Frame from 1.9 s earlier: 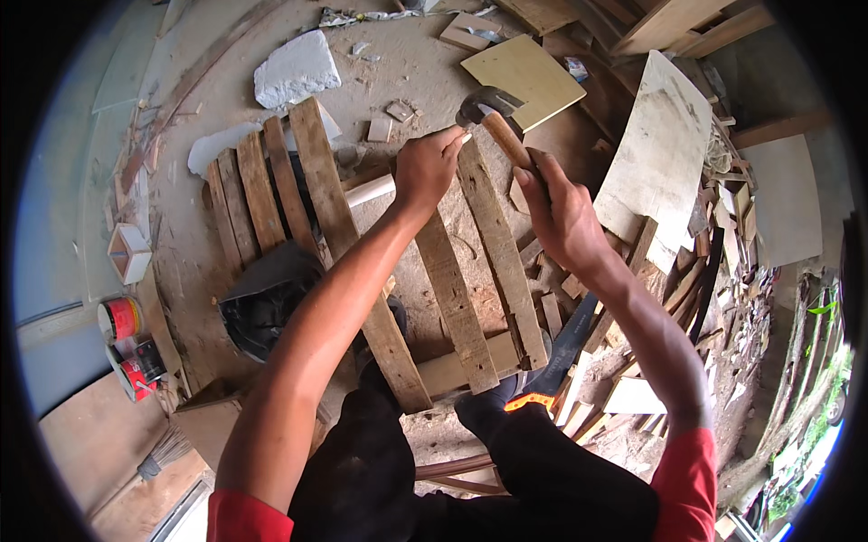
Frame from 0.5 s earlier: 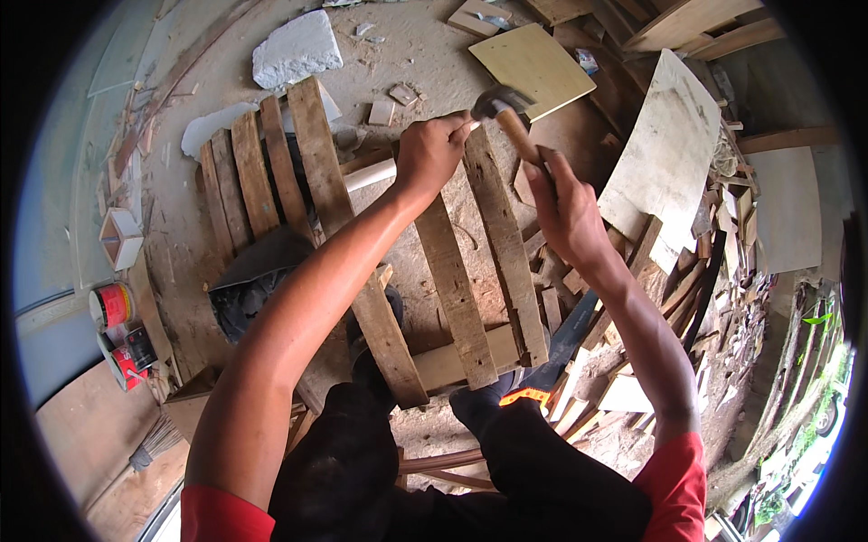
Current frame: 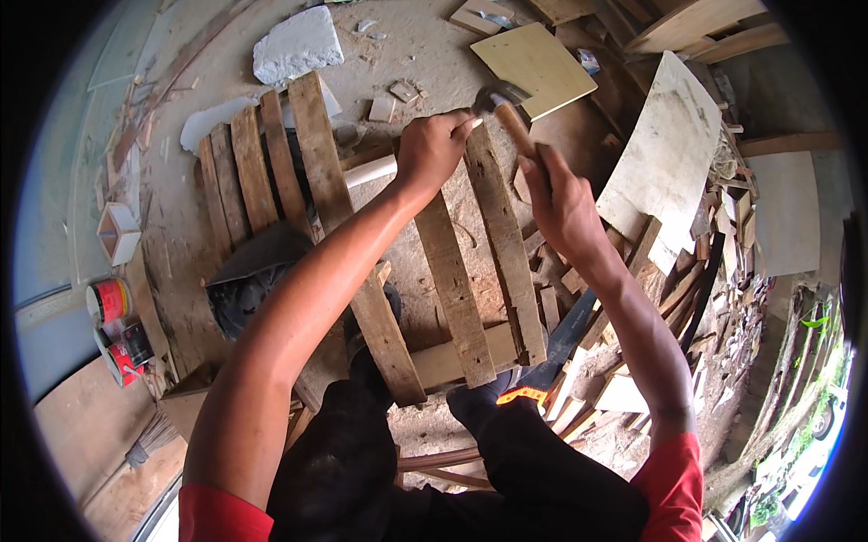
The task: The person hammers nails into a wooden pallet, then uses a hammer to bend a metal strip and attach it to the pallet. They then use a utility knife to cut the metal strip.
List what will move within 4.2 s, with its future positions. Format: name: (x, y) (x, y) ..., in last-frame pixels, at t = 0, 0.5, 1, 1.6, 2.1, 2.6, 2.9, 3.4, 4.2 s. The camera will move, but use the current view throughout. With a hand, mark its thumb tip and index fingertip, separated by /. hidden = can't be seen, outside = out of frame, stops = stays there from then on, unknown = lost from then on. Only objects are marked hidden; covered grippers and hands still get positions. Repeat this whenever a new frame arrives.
claw hammer with wooden handle: (519, 137) (519, 140) (533, 174) (537, 140) (521, 152) (531, 169) (538, 164) (530, 156) (514, 160)
three-slat wooden pallet frame: (443, 260) (443, 261) (441, 259) (442, 259) (441, 259) (432, 256) (429, 257) (426, 253) (434, 256)
left hand: (475, 124)/(473, 114) (475, 126)/(469, 119) (463, 128)/(456, 117) (467, 122)/(457, 120) (469, 121)/(456, 121) (449, 125)/(440, 125) (450, 121)/(443, 120) (451, 124)/(444, 125) (461, 127)/(450, 131)
right hand: (531, 163)/(537, 151) (531, 165)/(538, 157) (507, 203)/(532, 206) (533, 185)/(545, 161) (519, 191)/(535, 165) (523, 215)/(537, 196) (531, 217)/(546, 193) (526, 207)/(540, 179) (519, 206)/(533, 171)

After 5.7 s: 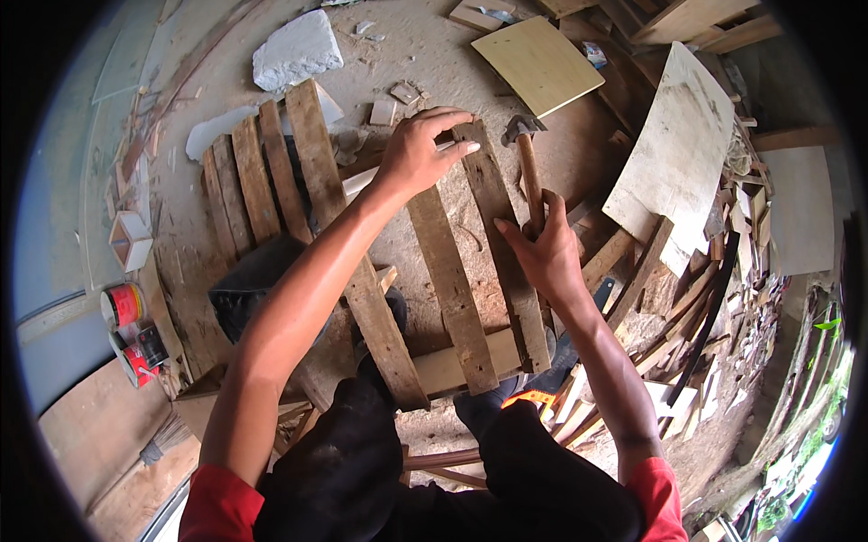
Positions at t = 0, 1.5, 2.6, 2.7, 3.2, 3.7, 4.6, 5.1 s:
claw hammer with wooden handle: (530, 176) (516, 158) (524, 153) (520, 152) (510, 155) (525, 145) (530, 148) (531, 181)
left hand: (477, 147)/(469, 116) (477, 146)/(469, 122) (479, 127)/(471, 119) (478, 127)/(470, 119) (478, 126)/(465, 122) (479, 125)/(466, 121) (478, 127)/(466, 118) (467, 176)/(467, 120)
right hand: (502, 224)/(541, 196) (523, 214)/(537, 173) (528, 207)/(542, 171) (527, 207)/(540, 171) (519, 209)/(534, 168) (528, 204)/(545, 164) (528, 209)/(545, 175) (524, 230)/(539, 225)

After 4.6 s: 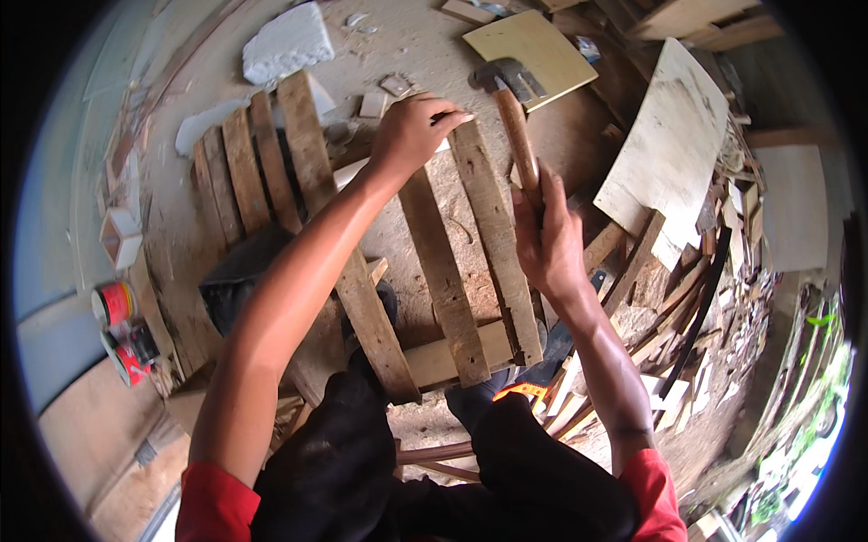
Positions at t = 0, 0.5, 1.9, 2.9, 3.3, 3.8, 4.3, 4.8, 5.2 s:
claw hammer with wooden handle: (519, 140) (520, 173) (510, 146) (515, 144) (513, 148) (532, 155) (525, 165) (518, 95) (513, 68)
left hand: (466, 119)/(455, 110) (456, 169)/(455, 112) (448, 124)/(448, 117) (453, 120)/(447, 118) (456, 117)/(453, 116) (454, 118)/(453, 117) (470, 142)/(459, 106) (475, 144)/(447, 116) (477, 143)/(449, 118)
right hand: (518, 200)/(534, 166) (514, 221)/(529, 216) (517, 204)/(533, 176) (520, 203)/(536, 162) (522, 206)/(533, 170) (532, 210)/(542, 180) (520, 217)/(528, 202) (541, 121)/(531, 87) (542, 100)/(527, 74)

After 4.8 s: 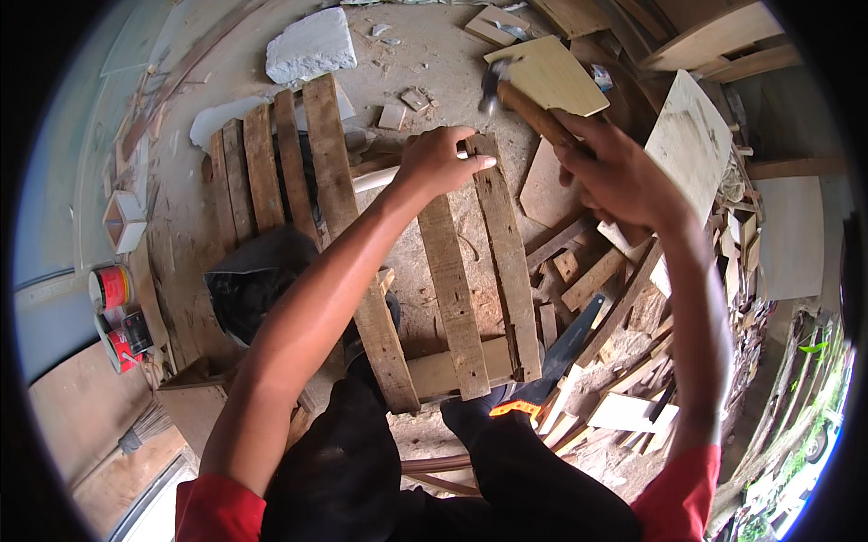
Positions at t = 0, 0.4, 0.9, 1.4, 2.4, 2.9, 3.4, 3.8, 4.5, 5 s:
claw hammer with wooden handle: (542, 122) (540, 95) (531, 100) (536, 117) (549, 147) (523, 173) (543, 153) (552, 154) (560, 204) (543, 191)
left hand: (493, 164)/(467, 134) (495, 163)/(469, 136) (495, 162)/(470, 135) (497, 163)/(469, 133) (494, 162)/(474, 139) (496, 163)/(473, 137) (494, 161)/(470, 138) (493, 162)/(476, 139) (474, 148)/(469, 129) (471, 138)/(466, 131)
right hand: (562, 149)/(554, 114) (566, 129)/(552, 102) (554, 127)/(541, 100) (567, 140)/(555, 105) (550, 214)/(564, 177) (537, 224)/(550, 186) (542, 217)/(553, 187) (536, 225)/(555, 189) (552, 254)/(552, 238) (539, 252)/(538, 246)

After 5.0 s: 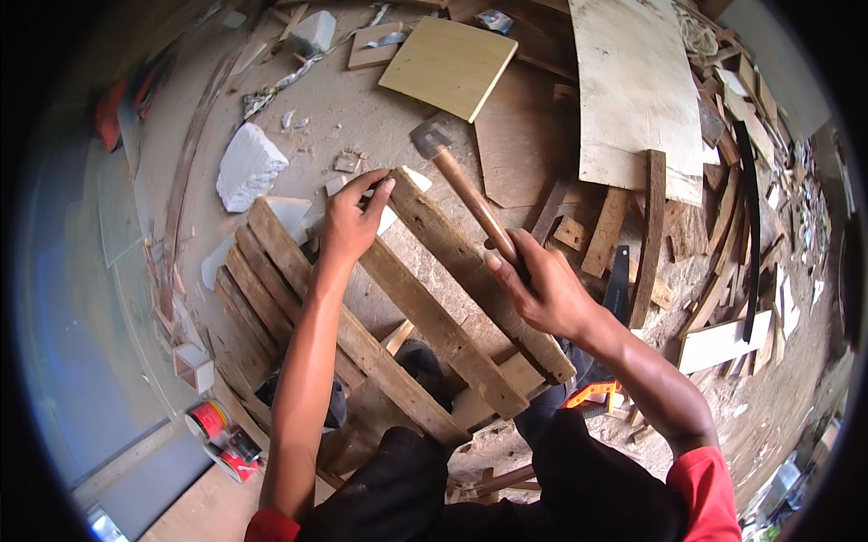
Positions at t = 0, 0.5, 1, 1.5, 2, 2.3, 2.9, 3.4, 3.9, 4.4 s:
claw hammer with wooden handle: (469, 195) (433, 213) (439, 205) (481, 178) (469, 190) (463, 153) (523, 210) (518, 252) (541, 258) (539, 270)
three-slat wooden pallet frame: (419, 305) (437, 298) (449, 293) (447, 293) (449, 293) (446, 295) (440, 312) (437, 310) (441, 299) (437, 297)
left hand: (386, 183)/(384, 175) (393, 180)/(397, 175) (397, 178)/(400, 178) (398, 179)/(400, 177) (399, 177)/(401, 175) (395, 178)/(399, 175) (404, 226)/(380, 196) (387, 316)/(345, 296) (386, 307)/(361, 290) (422, 319)/(386, 284)
right hand: (490, 264)/(501, 249) (474, 257)/(484, 257) (487, 271)/(493, 280) (512, 268)/(505, 269) (487, 263)/(495, 269) (497, 224)/(503, 258) (546, 238)/(563, 244) (462, 282)/(498, 254) (462, 272)/(499, 239) (631, 261)/(646, 268)

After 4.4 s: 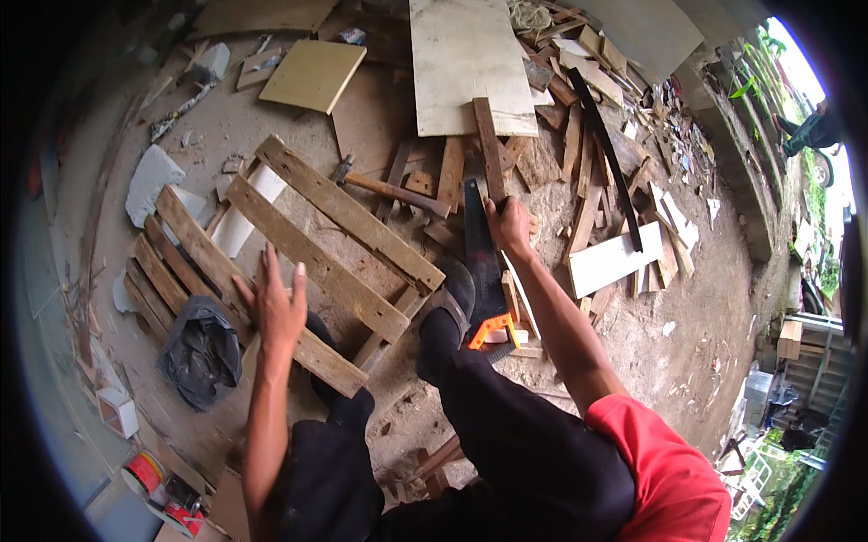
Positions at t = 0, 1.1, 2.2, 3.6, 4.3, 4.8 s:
dark brown wooden slat: (491, 165) (283, 270) (278, 274) (289, 289) (419, 216) (536, 171)
left hand: (297, 268)/(264, 246) (268, 254)/(252, 255) unknown
right hand: (485, 199)/(503, 204) (329, 342)/(321, 291) (339, 338)/(335, 291) (352, 338)/(331, 301) (519, 223)/(502, 209) (412, 189)/(420, 173)

